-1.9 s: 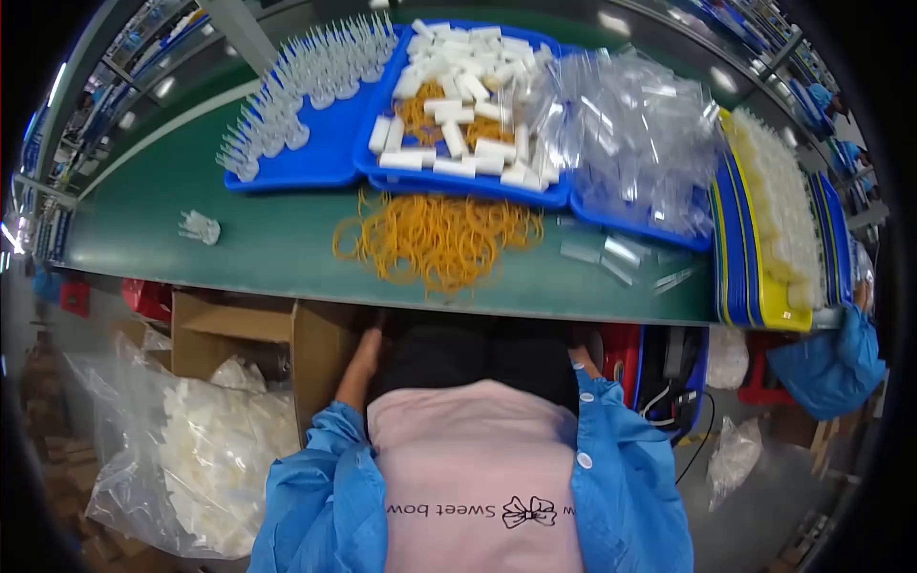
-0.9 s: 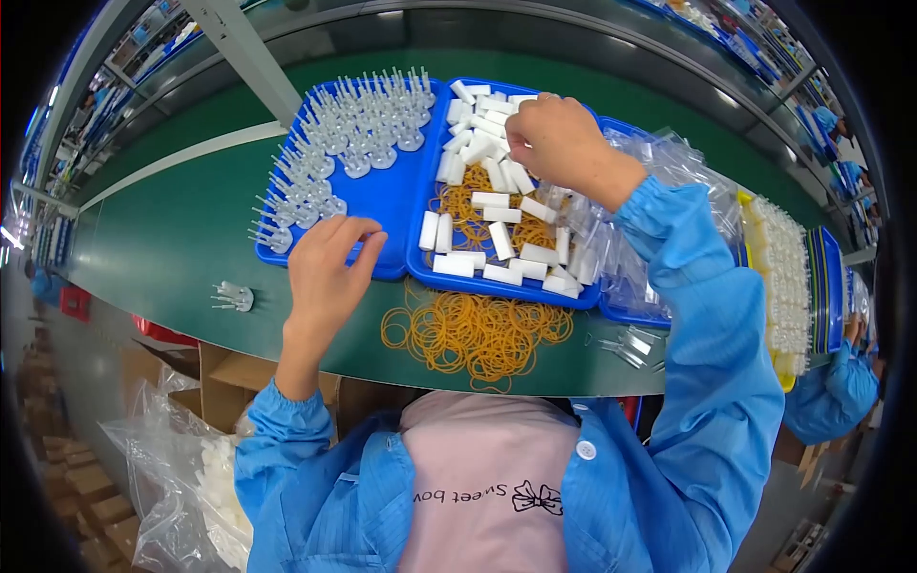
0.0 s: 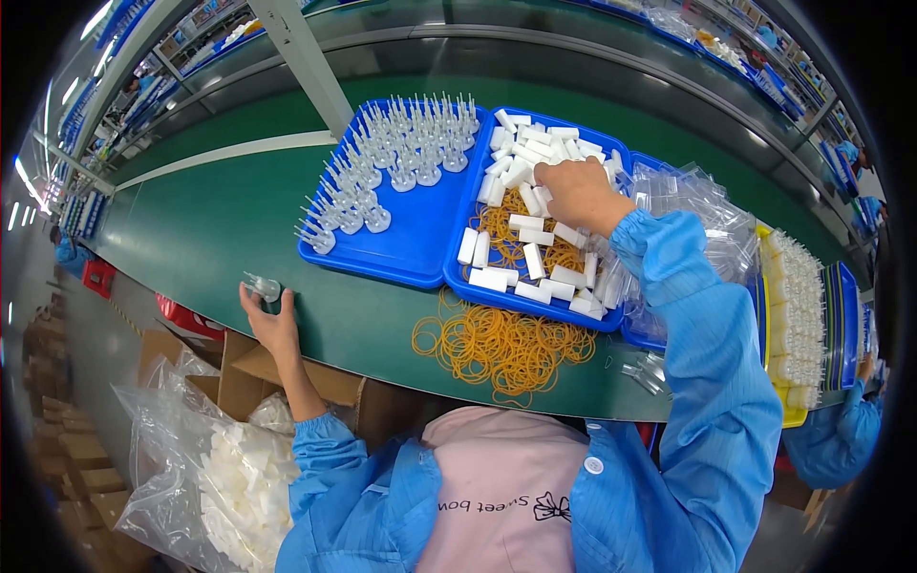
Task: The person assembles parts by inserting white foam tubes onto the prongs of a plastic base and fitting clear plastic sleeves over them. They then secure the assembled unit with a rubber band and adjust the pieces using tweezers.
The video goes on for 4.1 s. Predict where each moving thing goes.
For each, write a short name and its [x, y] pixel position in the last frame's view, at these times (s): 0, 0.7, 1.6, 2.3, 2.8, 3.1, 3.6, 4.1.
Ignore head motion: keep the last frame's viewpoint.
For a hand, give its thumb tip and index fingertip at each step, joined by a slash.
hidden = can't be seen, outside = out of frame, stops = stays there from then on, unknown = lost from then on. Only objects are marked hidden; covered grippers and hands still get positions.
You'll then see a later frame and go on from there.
pronged plastic base: [264, 288] [376, 312] [558, 363] [558, 358] [561, 361] [560, 360] [556, 366] [554, 375]
white foam tube: hidden [369, 286] [576, 363] [585, 357] [588, 365] [587, 363] [582, 369] [580, 377]
white foam tube: hidden [628, 412] [608, 391] [655, 344] [644, 326] [636, 328] [635, 334] [630, 342]
left hand: [284, 291]/[244, 282] [337, 298]/[372, 277] [550, 359]/[550, 345] [559, 370]/[561, 344] [566, 388]/[555, 333] [564, 382]/[556, 332] [553, 379]/[561, 351] [548, 390]/[555, 362]
right hand: [559, 204]/[548, 186] [628, 424]/[627, 381] [600, 406]/[614, 380] [663, 350]/[663, 332] [669, 325]/[665, 297] [656, 332]/[658, 302] [655, 337]/[657, 305] [651, 340]/[650, 312]

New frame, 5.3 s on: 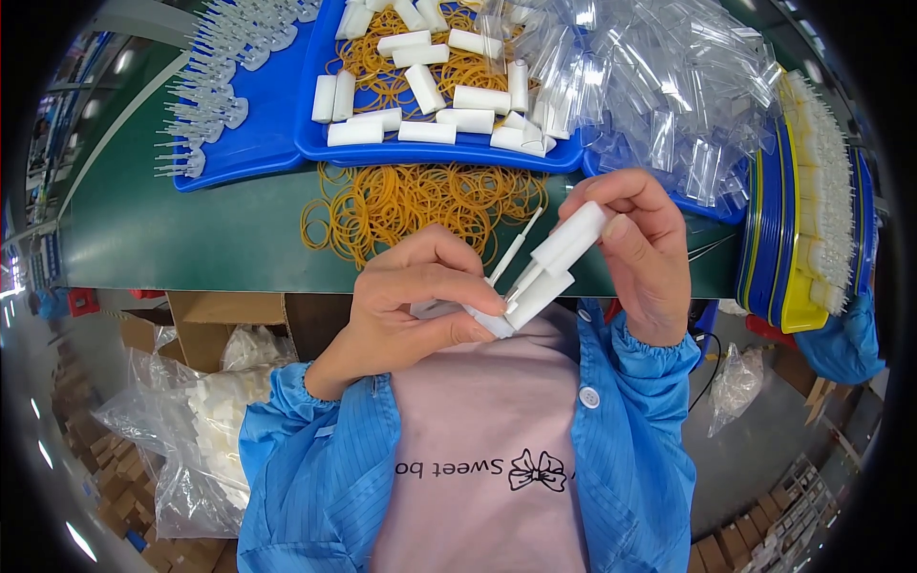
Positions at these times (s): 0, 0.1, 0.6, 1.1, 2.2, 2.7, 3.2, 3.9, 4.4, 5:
pronged plastic base: [491, 312] [491, 308] [478, 293] [307, 210] [424, 254] [441, 256] [445, 264] [418, 249] [401, 233] [423, 252]
white foam tube: [542, 297] [539, 293] [523, 278] [341, 169] [461, 238] [478, 236] [483, 247] [458, 212] hidden hidden
white foam tube: [569, 238] [554, 249] [510, 264] [310, 163] [441, 227] [449, 220] [453, 229] [430, 196] hidden hidden
white foam tube: hidden hidden hidden hidden [502, 142] [488, 169] [494, 185] [448, 205] [421, 195] [454, 215]
white foam tube: hidden hidden hidden hidden hidden hidden hidden hidden [461, 80] [429, 128]
left hand: [490, 346]/[501, 304] [492, 335]/[503, 299] [476, 307]/[472, 275] [286, 227]/[280, 188] [418, 286]/[421, 265] [432, 288]/[450, 272] [429, 305]/[452, 279] [406, 255]/[395, 222] [391, 243]/[383, 220] [418, 272]/[413, 242]
right hand: [612, 223]/[592, 193] [597, 225]/[580, 204] [541, 251]/[542, 222] [482, 131]/[461, 111] [523, 103]/[505, 113] [512, 134]/[474, 139] [510, 161]/[496, 146] [476, 175]/[459, 136] [476, 94]/[452, 56] [461, 87]/[426, 75]

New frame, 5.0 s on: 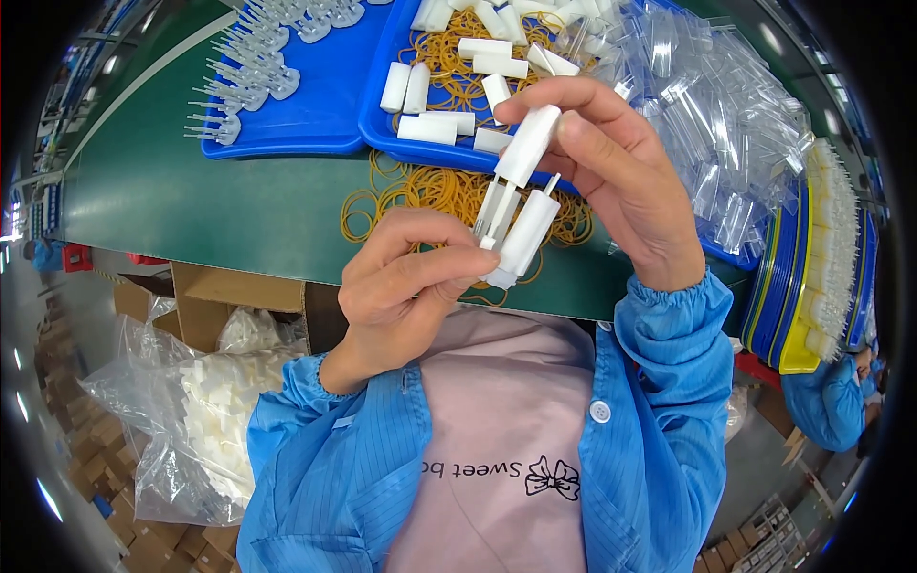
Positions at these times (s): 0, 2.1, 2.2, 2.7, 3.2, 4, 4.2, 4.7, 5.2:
pronged plastic base: [493, 264] [477, 248] [480, 247] [487, 276] [432, 227] [421, 240] [456, 251] [470, 260] [453, 247]
white foam tube: [527, 145] [499, 161] [509, 168] [489, 242] [439, 189] [433, 212] hidden hidden hidden
clear plastic sleeve: hidden hidden hidden hidden hidden [611, 163] [630, 215] [599, 205] [579, 239]
left hand: [480, 282]/[490, 253] [465, 268]/[481, 253] [465, 268]/[480, 257] [499, 298]/[431, 164] [413, 223]/[425, 164] [382, 210]/[400, 150] [422, 222]/[458, 167] [450, 237]/[494, 194] [483, 272]/[478, 197]
right hand: [569, 115]/[531, 91] [530, 116]/[507, 105] [532, 126]/[514, 123] [504, 222]/[491, 207] [545, 42]/[554, 39] [623, 189]/[639, 115] [643, 267]/[690, 171] [619, 228]/[642, 124] [597, 264]/[608, 216]

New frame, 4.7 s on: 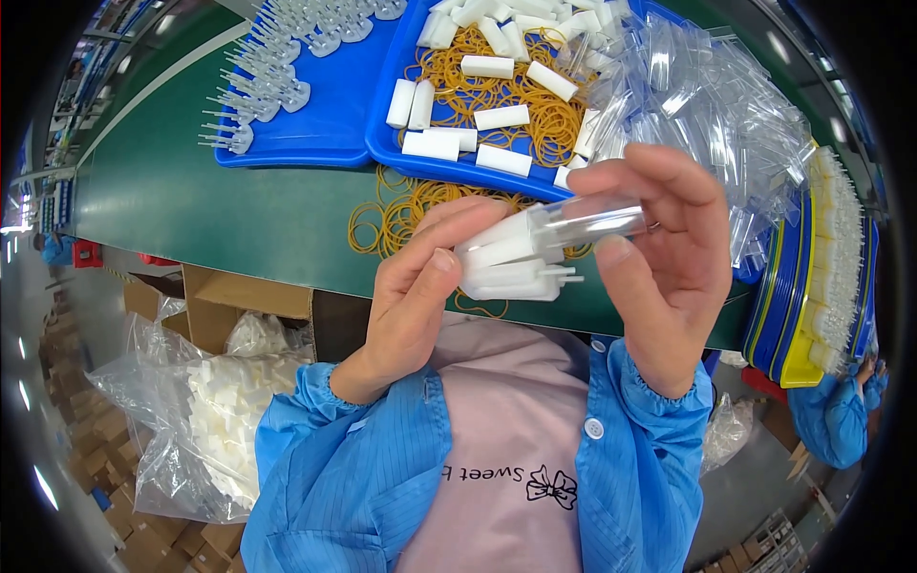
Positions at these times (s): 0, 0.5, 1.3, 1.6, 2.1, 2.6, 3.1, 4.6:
pronged plastic base: [467, 274] [451, 261] [453, 284] [458, 285] [451, 269] [446, 260] [466, 240] [493, 247]
clear plastic sleeve: [587, 222] [569, 255] [560, 271] [569, 268] [558, 261] [550, 239] [558, 229] [521, 214]
left hand: [448, 252]/[492, 210] [480, 285]/[475, 213] [490, 295]/[496, 250] [497, 288]/[501, 250] [489, 276]/[491, 242] [482, 267]/[480, 229] [468, 253]/[457, 194] [466, 234]/[491, 197]
right hand: [607, 244]/[631, 141] [587, 279]/[597, 232] [586, 286]/[607, 236] [591, 284]/[624, 233] [575, 280]/[612, 232] [569, 249]/[574, 201] [588, 229]/[600, 192] [556, 271]/[594, 188]

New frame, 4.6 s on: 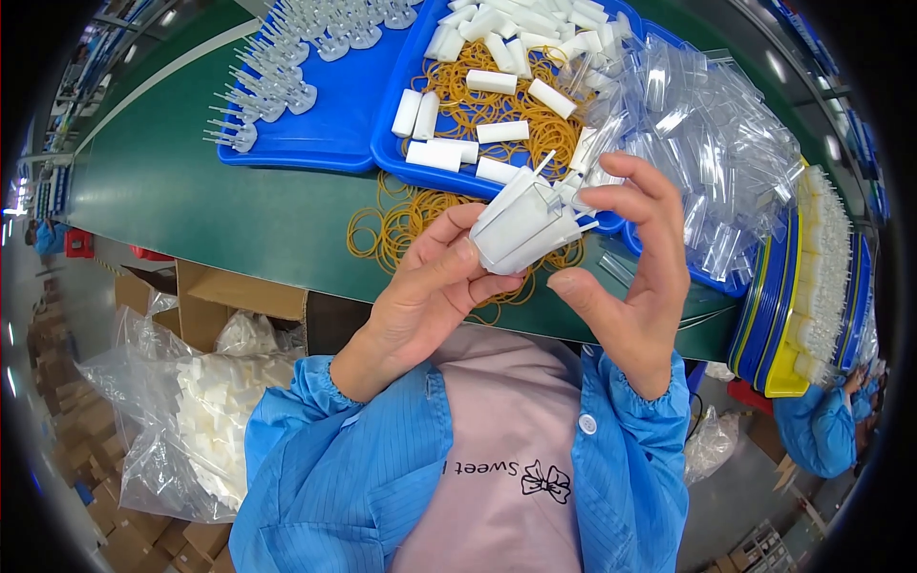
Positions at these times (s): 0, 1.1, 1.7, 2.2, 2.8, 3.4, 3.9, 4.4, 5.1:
pronged plastic base: [491, 255] [394, 218] [398, 218] [445, 255] [470, 276] [488, 290] [473, 250] [483, 256] [489, 264]
clear plastic sleeve: [519, 225] [410, 180] [413, 181] [474, 221] hidden hidden hidden hidden hidden
clear plastic sleeve: hidden hidden [606, 177] [628, 229] [584, 234] [598, 239] [584, 237] [583, 238] [537, 270]
left hand: [466, 241]/[490, 208] [368, 219]/[383, 177] [372, 219]/[387, 175] [452, 282]/[427, 195] [478, 305]/[469, 225] [491, 313]/[517, 255] [480, 276]/[473, 211] [484, 287]/[476, 226] [502, 301]/[485, 232]
right hand: [551, 279]/[590, 202] [584, 210]/[571, 174] [624, 182]/[623, 148] [657, 221]/[653, 184] [601, 233]/[620, 182] [602, 252]/[629, 200] [609, 238]/[616, 209] [616, 229]/[626, 209] [565, 269]/[586, 252]

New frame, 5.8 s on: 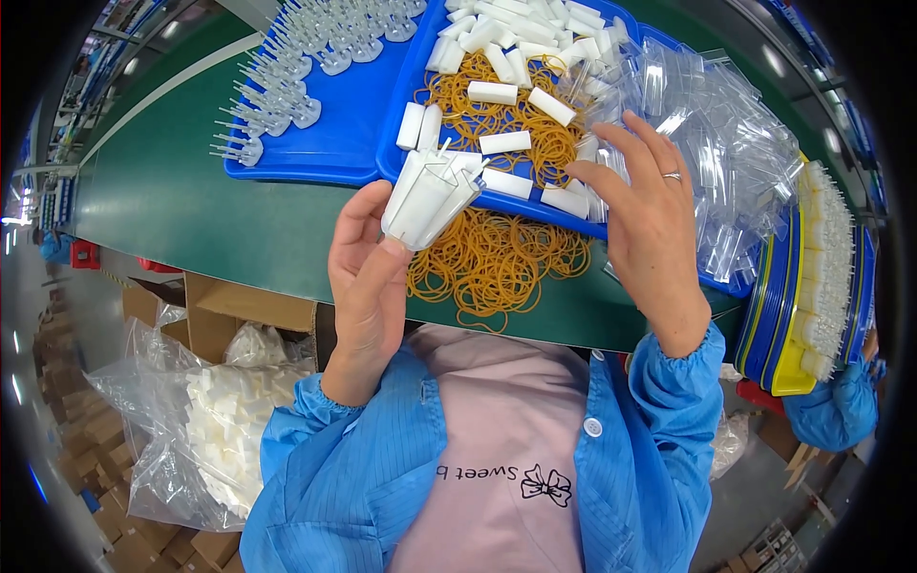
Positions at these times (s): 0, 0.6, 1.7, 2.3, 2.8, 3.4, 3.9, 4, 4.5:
pronged plastic base: [403, 236] [411, 237] [431, 248] [443, 252] [476, 277] [480, 286] [486, 289] [483, 288] [478, 252]
clear plastic sleeve: [426, 205] [434, 204] [456, 219] [466, 212] hidden hidden hidden hidden hidden
clear plastic sleeve: hidden hidden [563, 185] [597, 191] [598, 216] [584, 228] [581, 234] [578, 233] [594, 234]
left hand: [394, 237]/[380, 180] [402, 238]/[391, 182] [425, 249]/[417, 192] [444, 261]/[426, 198] [487, 305]/[472, 239] [487, 304]/[489, 243] [487, 302]/[508, 255] [485, 300]/[504, 252] [486, 279]/[477, 219]
right hand: [622, 192]/[593, 166] [621, 210]/[597, 159] [580, 201]/[584, 155] [609, 206]/[607, 172] [618, 219]/[615, 154] [589, 236]/[593, 165] [581, 247]/[592, 176] [584, 241]/[588, 179] [611, 230]/[619, 206]

